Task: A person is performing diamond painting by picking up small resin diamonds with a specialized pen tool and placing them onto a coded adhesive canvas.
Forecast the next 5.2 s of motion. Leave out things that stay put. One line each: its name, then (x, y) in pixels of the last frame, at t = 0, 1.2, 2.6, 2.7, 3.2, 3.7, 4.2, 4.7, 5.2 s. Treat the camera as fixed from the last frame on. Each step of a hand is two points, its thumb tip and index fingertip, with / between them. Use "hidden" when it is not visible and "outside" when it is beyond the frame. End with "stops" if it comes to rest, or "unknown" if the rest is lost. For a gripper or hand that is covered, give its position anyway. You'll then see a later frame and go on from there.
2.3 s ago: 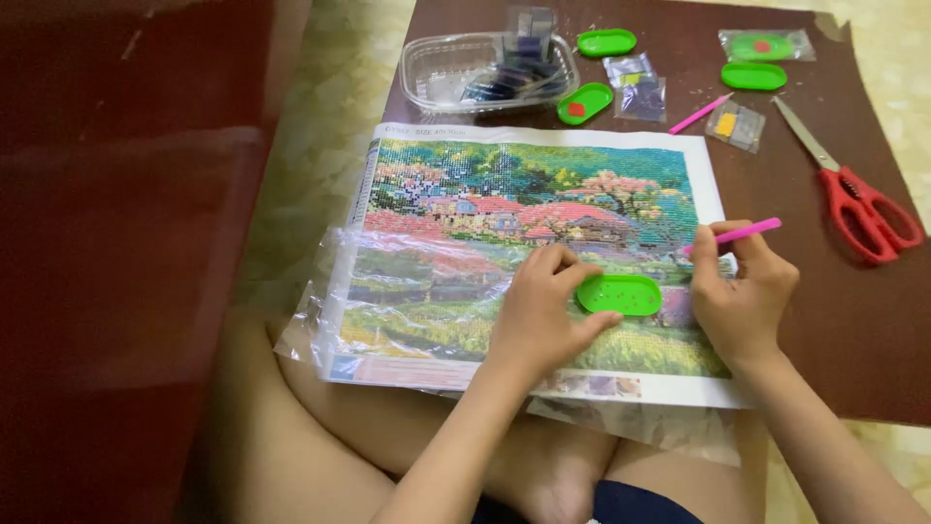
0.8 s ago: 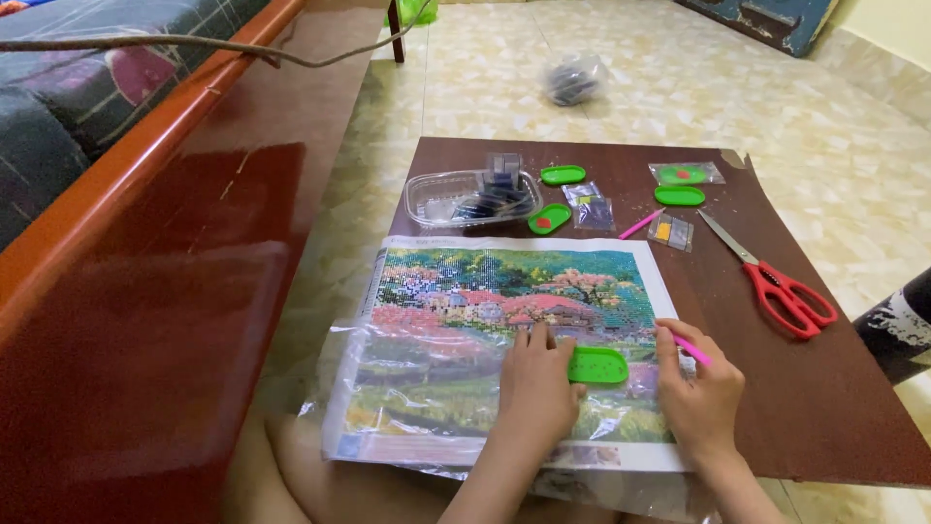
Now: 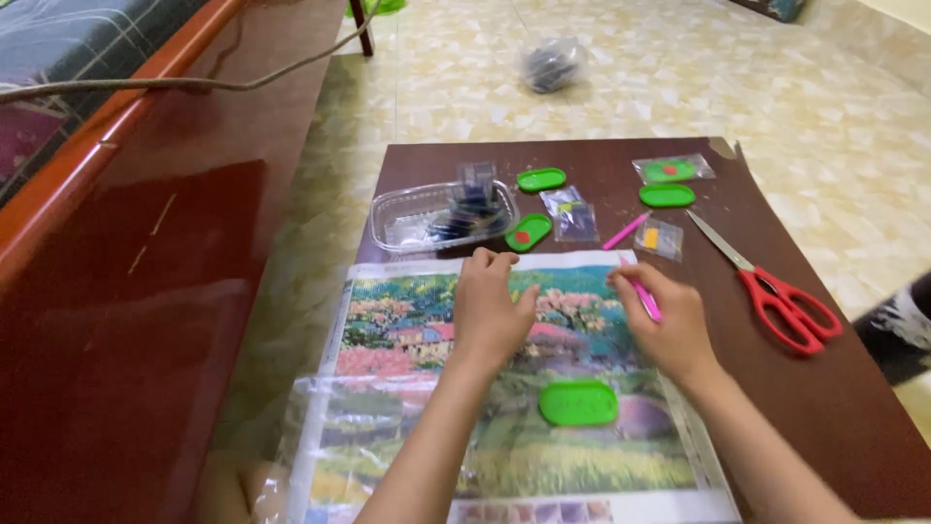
pink diamond painting pen: (643, 295) (617, 253) (588, 309) (578, 320) (556, 314) (562, 319) (568, 326) (553, 381) (657, 310)
green tray with red wax: (528, 233) (567, 290) (488, 331) (483, 333) (486, 322) (497, 322) (503, 326) (514, 332) (507, 319)
left hand: (535, 290)/(515, 264) (542, 285)/(525, 302) (481, 340)/(489, 333) (476, 341)/(484, 335) (481, 346)/(495, 326) (486, 351)/(492, 316) (496, 353)/(502, 316) (506, 353)/(523, 329) (501, 345)/(508, 311)
right hand: (613, 281)/(607, 276) (583, 267)/(579, 241) (543, 291)/(527, 270) (530, 308)/(516, 283) (508, 316)/(507, 327) (516, 312)/(506, 330) (520, 321)/(513, 337) (503, 367)/(508, 367) (626, 289)/(605, 294)

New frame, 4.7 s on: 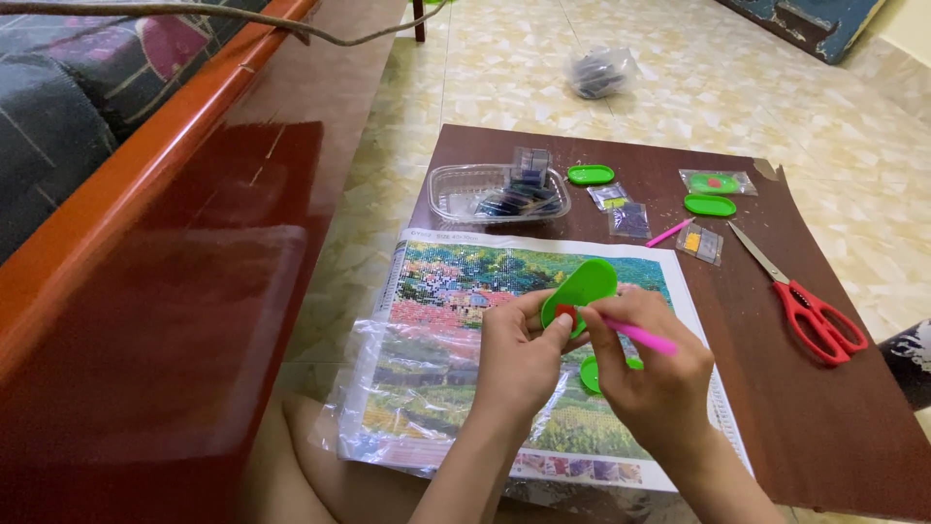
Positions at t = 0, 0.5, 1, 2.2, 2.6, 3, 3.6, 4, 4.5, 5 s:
pink diamond painting pen: (633, 332) (731, 284) (671, 292) (761, 312) (792, 315) (781, 308) (708, 285) stops
green tray with red wax: (579, 297) (573, 285) (560, 290) (586, 233) stops
left hand: (575, 312)/(591, 293) (572, 304)/(578, 277) (559, 304)/(568, 288) (592, 231)/(571, 230) (594, 229)/(596, 243) (577, 199)/(577, 205) (538, 174)/(534, 170) (531, 177)/(527, 187) (520, 179)/(521, 179) (521, 150)/(537, 147)
right hand: (585, 315)/(589, 317) (704, 263)/(681, 266) (671, 268)/(660, 288) (745, 289)/(726, 297) (775, 291)/(754, 299) (758, 285)/(747, 287) (670, 286)/(698, 268) (669, 279)/(693, 263) (676, 270)/(694, 257) (688, 241)/(692, 231)

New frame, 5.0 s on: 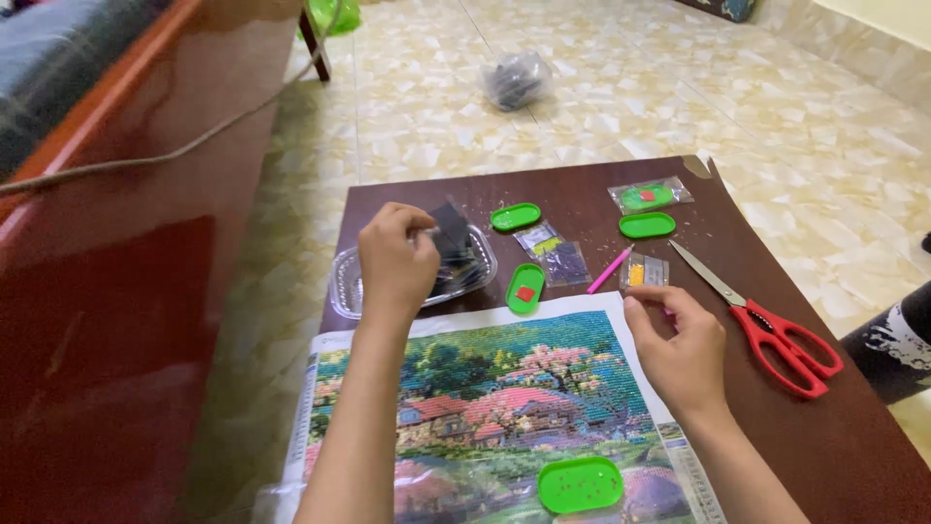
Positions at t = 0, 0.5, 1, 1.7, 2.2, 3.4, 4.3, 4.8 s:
small clear bag of dark diamonds: (448, 233) (498, 378) (537, 493) (608, 461) (588, 461) (593, 467) (590, 465) (599, 467)
left hand: (416, 237)/(434, 228) (445, 380)/(472, 363) (489, 516)/(520, 522) (503, 497)/(506, 476) (566, 465)/(561, 458) (568, 470)/(563, 472) (569, 470)/(563, 470) (577, 472)/(572, 462)
right hand: (626, 303)/(628, 289) (529, 375)/(499, 401) (543, 465)/(521, 440) (611, 478)/(647, 428) (591, 494)/(615, 427) (597, 499)/(623, 442) (600, 501)/(626, 454) (605, 494)/(638, 447)

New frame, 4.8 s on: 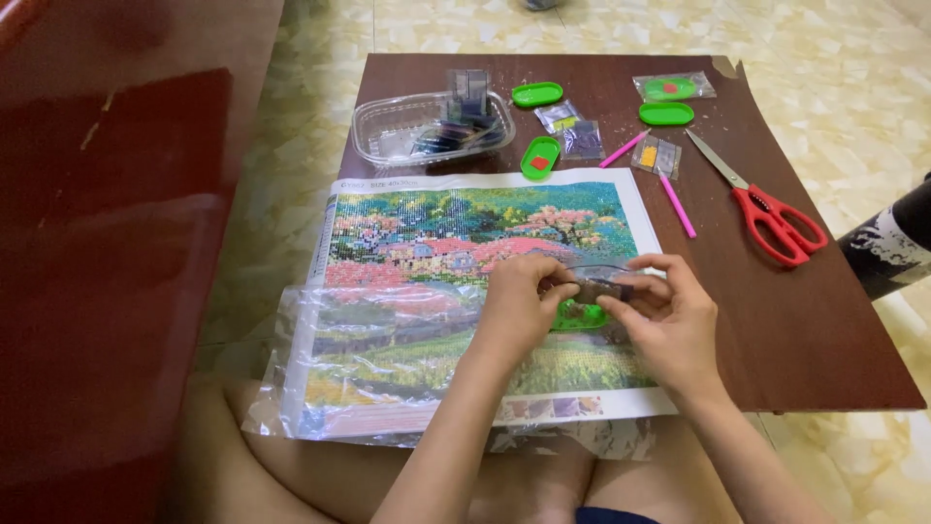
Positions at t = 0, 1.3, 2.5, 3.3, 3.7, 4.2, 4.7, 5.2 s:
green tray with diamonds: (576, 314) (576, 314) (570, 306) (596, 291) (591, 294) (600, 297) (583, 284) (539, 314)
small clear bag of dark diamonds: (596, 284) (460, 78) hidden hidden hidden hidden hidden hidden
left hand: (575, 291)/(572, 282) (421, 72)/(433, 73) (487, 308)/(481, 276) (499, 320)/(490, 295) (501, 328)/(487, 295) (552, 307)/(506, 216) (544, 313)/(500, 227) (532, 344)/(525, 297)
right hand: (599, 303)/(635, 264) (602, 174)/(585, 183) (571, 343)/(582, 291) (597, 322)/(615, 268) (598, 324)/(620, 266) (602, 330)/(626, 274) (580, 314)/(597, 254) (538, 338)/(544, 282)

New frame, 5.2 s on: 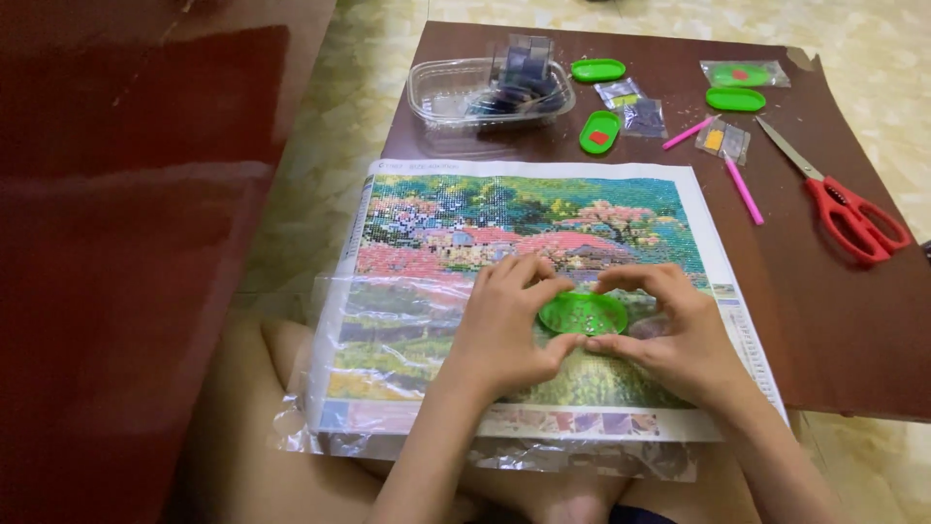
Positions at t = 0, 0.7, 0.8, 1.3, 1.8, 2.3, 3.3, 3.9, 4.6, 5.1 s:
pink diamond painting pen: (742, 189) (738, 182) (760, 180) (721, 270) (693, 290) (666, 292) (729, 264) (742, 265) (786, 276) (776, 275)
green tray with diamonds: (583, 314) (584, 324) (588, 320) (594, 317) (596, 316) (595, 318) (595, 318) (595, 318) (595, 320) (602, 334)
left hand: (576, 348)/(573, 294) (591, 348)/(575, 300) (593, 345)/(577, 298) (601, 339)/(587, 291) (603, 341)/(589, 292) (601, 343)/(589, 293) (601, 342)/(588, 294) (602, 343)/(588, 294) (603, 344)/(589, 296) (607, 359)/(592, 307)
right hand: (585, 342)/(598, 279) (743, 192)/(741, 206) (764, 194)/(770, 187) (678, 253)/(657, 262) (660, 281)/(650, 294) (634, 287)/(629, 296) (695, 248)/(680, 266) (711, 246)/(694, 265) (757, 247)/(727, 265) (737, 255)/(716, 275)

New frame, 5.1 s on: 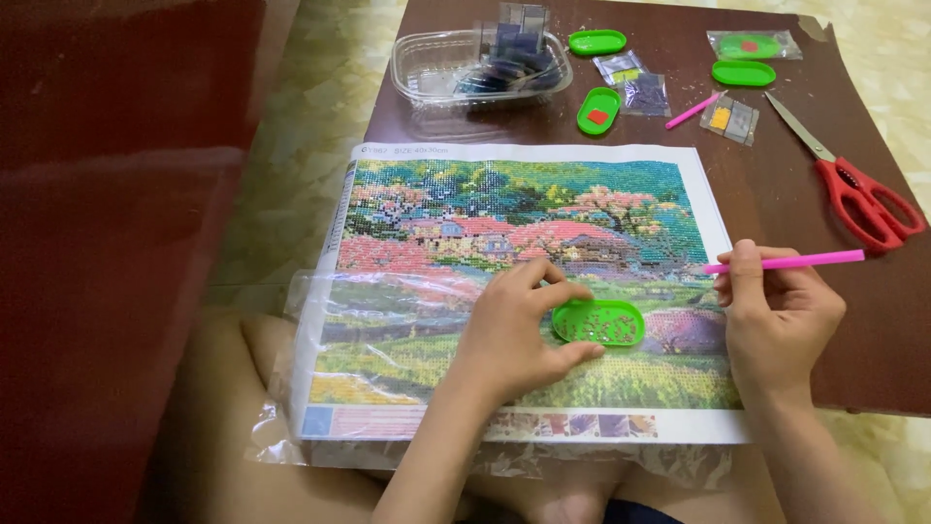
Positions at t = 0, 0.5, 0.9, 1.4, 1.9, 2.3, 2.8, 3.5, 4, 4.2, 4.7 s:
pink diamond painting pen: (783, 262) (762, 259) (755, 260) (728, 258) (710, 258) (708, 258) (712, 277) (671, 298) (691, 250) (684, 249) (679, 250)
right hand: (741, 241)/(718, 261) (724, 240)/(707, 261) (717, 242)/(701, 263) (690, 244)/(677, 256) (671, 247)/(665, 260) (669, 247)/(660, 260) (669, 264)/(655, 278) (631, 294)/(627, 306) (653, 241)/(645, 254) (645, 245)/(640, 254) (640, 246)/(635, 256)

